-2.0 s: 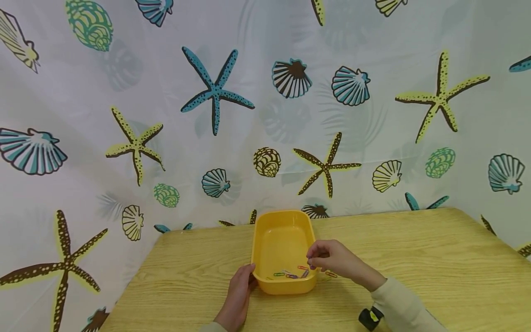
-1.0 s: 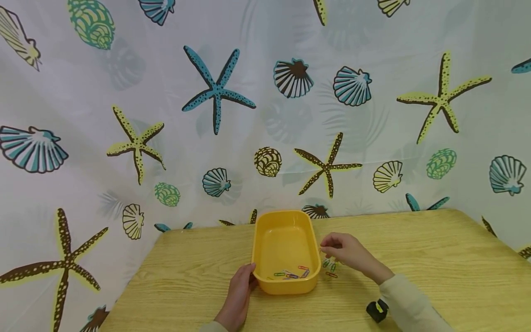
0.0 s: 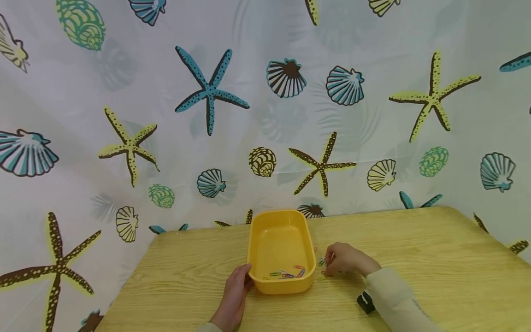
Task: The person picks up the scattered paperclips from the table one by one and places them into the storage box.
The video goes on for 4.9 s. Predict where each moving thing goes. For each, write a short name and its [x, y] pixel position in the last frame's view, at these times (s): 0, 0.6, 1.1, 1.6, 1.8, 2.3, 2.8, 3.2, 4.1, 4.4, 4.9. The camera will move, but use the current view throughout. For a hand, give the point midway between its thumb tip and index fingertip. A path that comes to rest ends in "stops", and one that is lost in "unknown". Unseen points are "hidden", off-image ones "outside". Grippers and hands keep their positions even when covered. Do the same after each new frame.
dark red paperclip: [326, 274] [329, 270] hidden hidden hidden hidden hidden hidden hidden hidden [283, 268]
right hand: [325, 264] [331, 265] [331, 264] [332, 257] [329, 249] [322, 242] [311, 230] [300, 226] [289, 233] stops

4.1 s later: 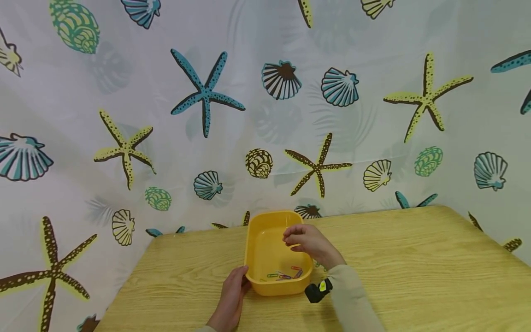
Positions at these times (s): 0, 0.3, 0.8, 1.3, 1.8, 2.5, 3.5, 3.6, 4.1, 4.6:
right hand: [286, 234] [286, 234] [285, 232] [289, 229] [309, 235] [325, 258] [329, 267] [329, 267] [332, 265] [330, 261]

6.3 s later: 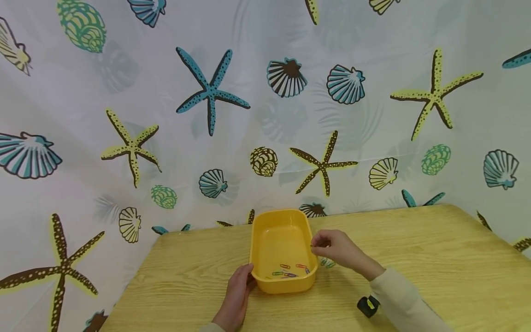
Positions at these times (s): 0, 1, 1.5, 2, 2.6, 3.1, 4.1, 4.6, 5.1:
green paperclip: [339, 259] [339, 259] [339, 259] [339, 259] [339, 259] [339, 259] [342, 257] [344, 254] [343, 244]
right hand: [311, 245] [306, 250] [305, 245] [320, 236] [336, 245] [336, 249] [342, 252] [343, 250] [342, 241]

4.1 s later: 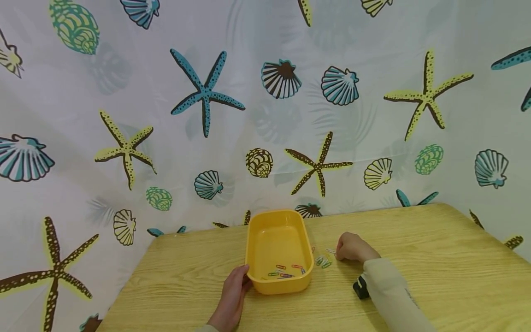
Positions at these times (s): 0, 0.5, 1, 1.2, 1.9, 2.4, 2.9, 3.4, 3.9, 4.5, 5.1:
green paperclip: [337, 257] [339, 254] [338, 245] [335, 242] [326, 240] [314, 247] [301, 256] [288, 265] [287, 265] [287, 267] hidden
right hand: [337, 252] [338, 250] [337, 241] [334, 238] [324, 236] [313, 242] [301, 249] [289, 260] [287, 258] [287, 256] [291, 252]

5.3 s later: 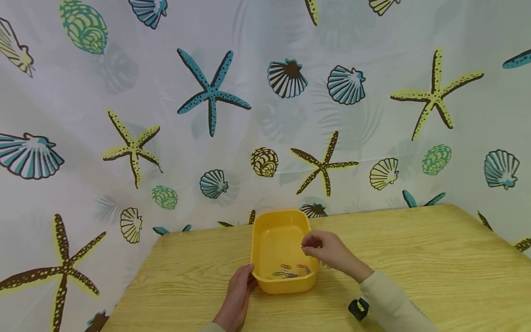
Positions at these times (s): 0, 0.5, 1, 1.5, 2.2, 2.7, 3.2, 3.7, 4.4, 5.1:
pale yellow paperclip: hidden [334, 258] [334, 259] [336, 259] [340, 259] [340, 257] [337, 255] [330, 245] [323, 245] [319, 250]
right hand: [302, 244] [324, 239] [335, 252] [337, 253] [342, 255] [342, 254] [337, 252] [329, 242] [323, 241] [318, 245]

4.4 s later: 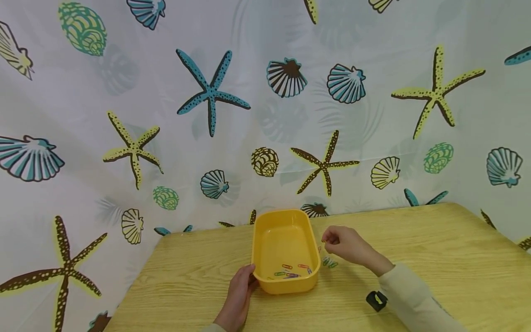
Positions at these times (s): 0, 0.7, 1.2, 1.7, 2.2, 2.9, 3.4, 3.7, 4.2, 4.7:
pale yellow paperclip: [324, 245] [320, 250] [317, 250] [311, 254] [306, 273] stops
right hand: [324, 241] [318, 245] [316, 245] [310, 249] [309, 249] [316, 239] [333, 232] [335, 231] [335, 240] unknown

